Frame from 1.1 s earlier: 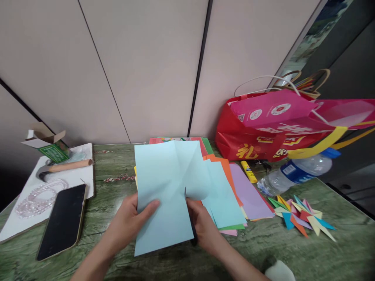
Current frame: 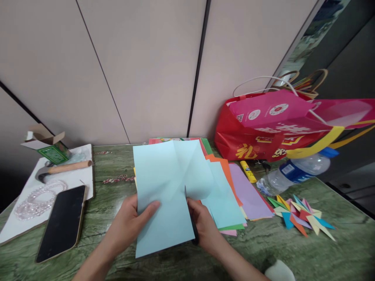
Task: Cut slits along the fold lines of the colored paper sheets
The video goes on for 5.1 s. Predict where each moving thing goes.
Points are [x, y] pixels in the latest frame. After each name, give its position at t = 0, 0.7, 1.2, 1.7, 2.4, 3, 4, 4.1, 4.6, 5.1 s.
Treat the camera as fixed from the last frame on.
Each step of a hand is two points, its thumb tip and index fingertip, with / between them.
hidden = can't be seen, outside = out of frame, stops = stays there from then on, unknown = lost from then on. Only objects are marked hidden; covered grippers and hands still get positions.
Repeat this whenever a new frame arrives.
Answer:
light blue paper sheet: [167, 194] [167, 193] [167, 192] [162, 201] [165, 200] [165, 200] [163, 202] stops
right hand: [175, 216]/[173, 209] [176, 215]/[176, 214] [175, 218]/[175, 214] [175, 215]/[170, 199] [175, 213]/[172, 199] [176, 212]/[173, 205] [177, 217]/[174, 211] [177, 216]/[175, 212] [173, 222]/[173, 207] [173, 222]/[174, 208]

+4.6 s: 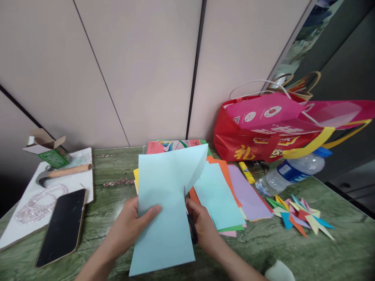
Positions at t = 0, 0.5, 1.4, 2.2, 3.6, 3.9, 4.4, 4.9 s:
black-handled scissors: [190, 219] [190, 219] [190, 220] [188, 221] [180, 226] [174, 230] [200, 200] [174, 236]
light blue paper sheet: [165, 206] [164, 206] [164, 207] [162, 209] [168, 197] [156, 203] [130, 175] [152, 187]
left hand: [162, 204]/[160, 207] [162, 205]/[160, 206] [161, 205]/[159, 206] [155, 197]/[155, 198] unknown
right hand: [173, 223]/[173, 209] [173, 224]/[173, 209] [175, 222]/[178, 216] [171, 225]/[179, 222] [178, 230]/[170, 219] [176, 236]/[164, 227] [190, 196]/[191, 195] [164, 257]/[162, 242]

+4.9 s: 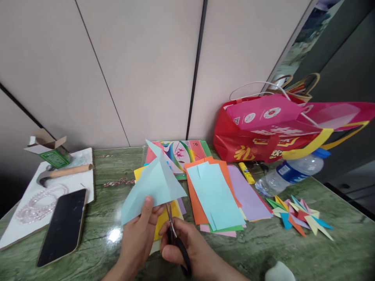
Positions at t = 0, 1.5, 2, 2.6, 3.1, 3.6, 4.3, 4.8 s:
black-handled scissors: [175, 236] [181, 227] stops
left hand: [152, 193]/[158, 194] [158, 204]/[160, 205] [158, 204]/[161, 206] [159, 204]/[162, 206] [158, 205]/[163, 210] [158, 204]/[161, 208] [154, 199]/[150, 186] unknown
right hand: [165, 256]/[162, 242] [169, 243]/[170, 224] [167, 247]/[170, 224] [169, 243]/[171, 226] [167, 241]/[171, 230] [168, 237]/[172, 232] [164, 242]/[170, 236] [167, 238]/[170, 225]

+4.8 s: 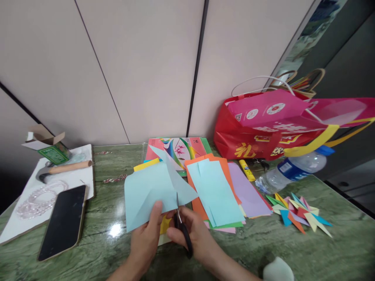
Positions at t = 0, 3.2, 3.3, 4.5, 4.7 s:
light blue paper sheet: hidden hidden [161, 193] [146, 187] [148, 187]
right hand: [167, 234]/[169, 221] [168, 229]/[171, 223] [170, 226]/[175, 218] [172, 235]/[174, 225] [173, 233]/[169, 221]

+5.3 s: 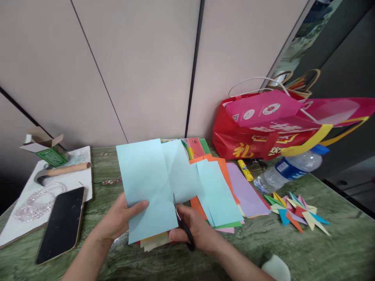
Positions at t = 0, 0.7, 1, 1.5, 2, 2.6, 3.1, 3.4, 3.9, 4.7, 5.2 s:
light blue paper sheet: [152, 187] [152, 190] [152, 190] [152, 191] [151, 191] [151, 191] [151, 192] [154, 195] stops
left hand: [149, 201]/[149, 189] [150, 202]/[148, 190] [150, 202]/[148, 190] [152, 203]/[148, 190] [152, 201]/[148, 190] [152, 202]/[148, 191] [153, 202]/[149, 191] [156, 206]/[151, 194] stops

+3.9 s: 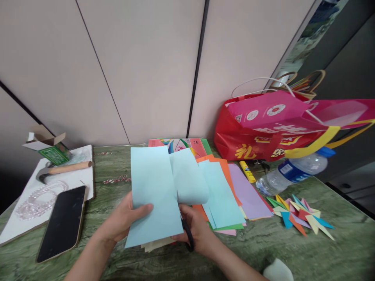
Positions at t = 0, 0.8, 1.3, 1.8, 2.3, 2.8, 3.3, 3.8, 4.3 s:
black-handled scissors: [185, 225] [186, 225] [187, 225] [187, 225] [186, 224] [187, 224] [187, 223] [180, 221] [208, 189]
light blue paper sheet: [155, 195] [155, 195] [156, 196] [156, 197] [156, 198] [157, 199] [157, 199] [153, 194] [148, 192]
left hand: [156, 205]/[152, 194] [156, 206]/[153, 193] [157, 206]/[153, 193] [158, 206]/[153, 194] [158, 207]/[153, 194] [159, 208]/[154, 194] [158, 208]/[154, 194] [155, 199]/[152, 189] [151, 197]/[150, 189]
right hand: [170, 243]/[170, 218] [167, 243]/[171, 222] [167, 239]/[171, 222] [168, 234]/[169, 218] [166, 238]/[170, 218] [168, 230]/[170, 218] [176, 208]/[168, 215] [168, 237]/[172, 227] [197, 187]/[202, 184]

